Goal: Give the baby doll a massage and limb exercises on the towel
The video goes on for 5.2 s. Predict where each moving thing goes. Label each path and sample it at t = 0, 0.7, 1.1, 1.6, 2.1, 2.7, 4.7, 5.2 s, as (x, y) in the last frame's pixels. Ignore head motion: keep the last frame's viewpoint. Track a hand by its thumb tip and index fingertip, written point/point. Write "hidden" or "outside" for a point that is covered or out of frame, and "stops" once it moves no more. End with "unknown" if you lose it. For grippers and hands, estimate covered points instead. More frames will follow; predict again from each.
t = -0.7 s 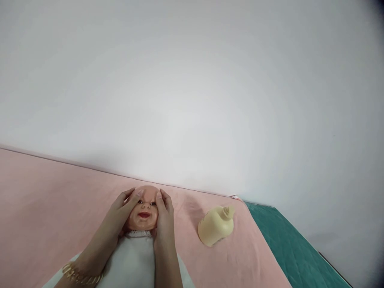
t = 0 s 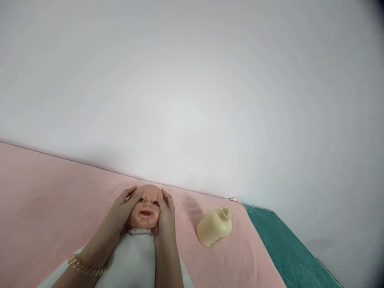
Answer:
baby doll in white outfit: (134, 257) (134, 258) (135, 259) (134, 259) (134, 259) (134, 260) (127, 261) (128, 267)
left hand: (142, 189)/(140, 189) (142, 189)/(140, 190) (143, 190)/(139, 189) (140, 189)/(139, 189) (142, 189)/(139, 189) (141, 190)/(138, 189) (138, 218)/(130, 193) (134, 211)/(131, 192)
right hand: (160, 192)/(160, 190) (159, 192)/(160, 189) (157, 194)/(160, 190) (160, 196)/(161, 189) (159, 193)/(160, 189) (159, 194)/(160, 190) (147, 221)/(162, 197) (157, 214)/(163, 197)

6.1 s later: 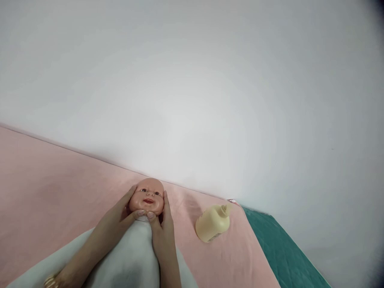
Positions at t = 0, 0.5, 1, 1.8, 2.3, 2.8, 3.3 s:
left hand: (141, 207)/(133, 187) (135, 199)/(133, 186) (140, 204)/(134, 186) (135, 200)/(132, 185) (140, 205)/(133, 186) (140, 205)/(134, 186) (134, 196)/(134, 186)
right hand: (151, 211)/(165, 192) (161, 204)/(165, 193) (150, 210)/(164, 192) (161, 204)/(165, 193) (151, 209)/(165, 191) (155, 207)/(165, 192) (165, 202)/(164, 193)

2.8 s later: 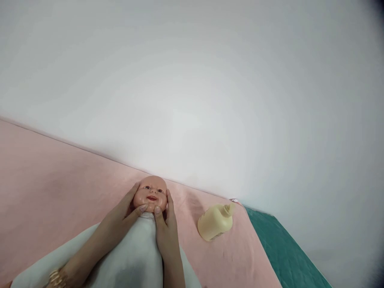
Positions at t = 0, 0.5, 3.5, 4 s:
left hand: (143, 202)/(137, 183) (137, 194)/(137, 183) unknown
right hand: (158, 205)/(168, 190) (168, 200)/(167, 191) (159, 203)/(168, 190) (153, 208)/(167, 190)

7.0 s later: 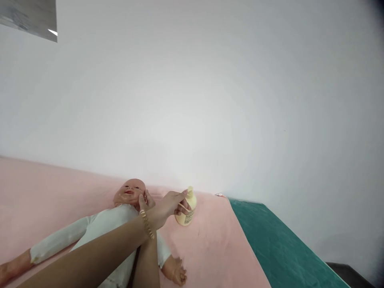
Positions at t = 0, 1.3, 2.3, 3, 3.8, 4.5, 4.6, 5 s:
baby doll in white outfit: hidden (92, 236) (104, 238) (112, 240) (105, 240) stops
pale yellow pump bottle: (187, 208) (176, 203) stops
left hand: (173, 185)/(178, 194) (82, 211)/(97, 200) (109, 252)/(109, 269) (103, 223)/(116, 210) (91, 230)/(109, 214) (104, 242)/(121, 240) (105, 255)/(119, 257) (110, 243)/(126, 235)

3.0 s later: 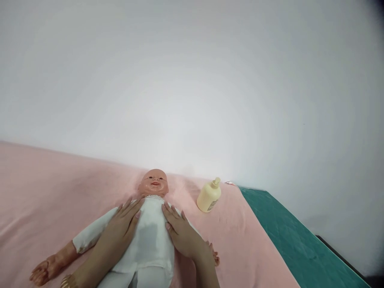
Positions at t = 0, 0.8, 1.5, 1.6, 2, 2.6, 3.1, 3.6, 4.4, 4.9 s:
left hand: (136, 214)/(143, 201) (123, 220)/(136, 204) (150, 237)/(163, 233) (155, 249)/(166, 249) (152, 235)/(164, 226) (132, 213)/(138, 199) (128, 217)/(140, 205) (131, 214)/(138, 201) (151, 258)/(165, 224) (136, 215)/(141, 202)
right hand: (167, 224)/(162, 206) (139, 242)/(140, 215) (163, 219)/(165, 204) (163, 219)/(165, 204) unknown

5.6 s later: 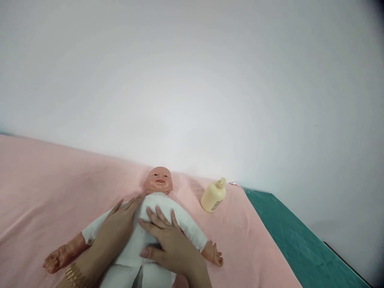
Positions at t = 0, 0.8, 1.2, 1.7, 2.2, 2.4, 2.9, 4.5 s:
baby doll in white outfit: (151, 228) (151, 228) (151, 228) (152, 228) (152, 228) (151, 230) (149, 234) (148, 236)
left hand: (132, 218)/(145, 203) (151, 220)/(160, 210) (157, 235)/(167, 215) (141, 212)/(146, 197) (133, 213)/(143, 200) (135, 210)/(142, 198) (111, 204)/(113, 194) (88, 200)/(79, 193)
right hand: (137, 251)/(138, 219) (163, 266)/(170, 207) (163, 266)/(169, 208) (163, 262)/(170, 207) (163, 263)/(169, 207) (163, 264)/(169, 207) (185, 220)/(184, 205) (208, 214)/(209, 207)

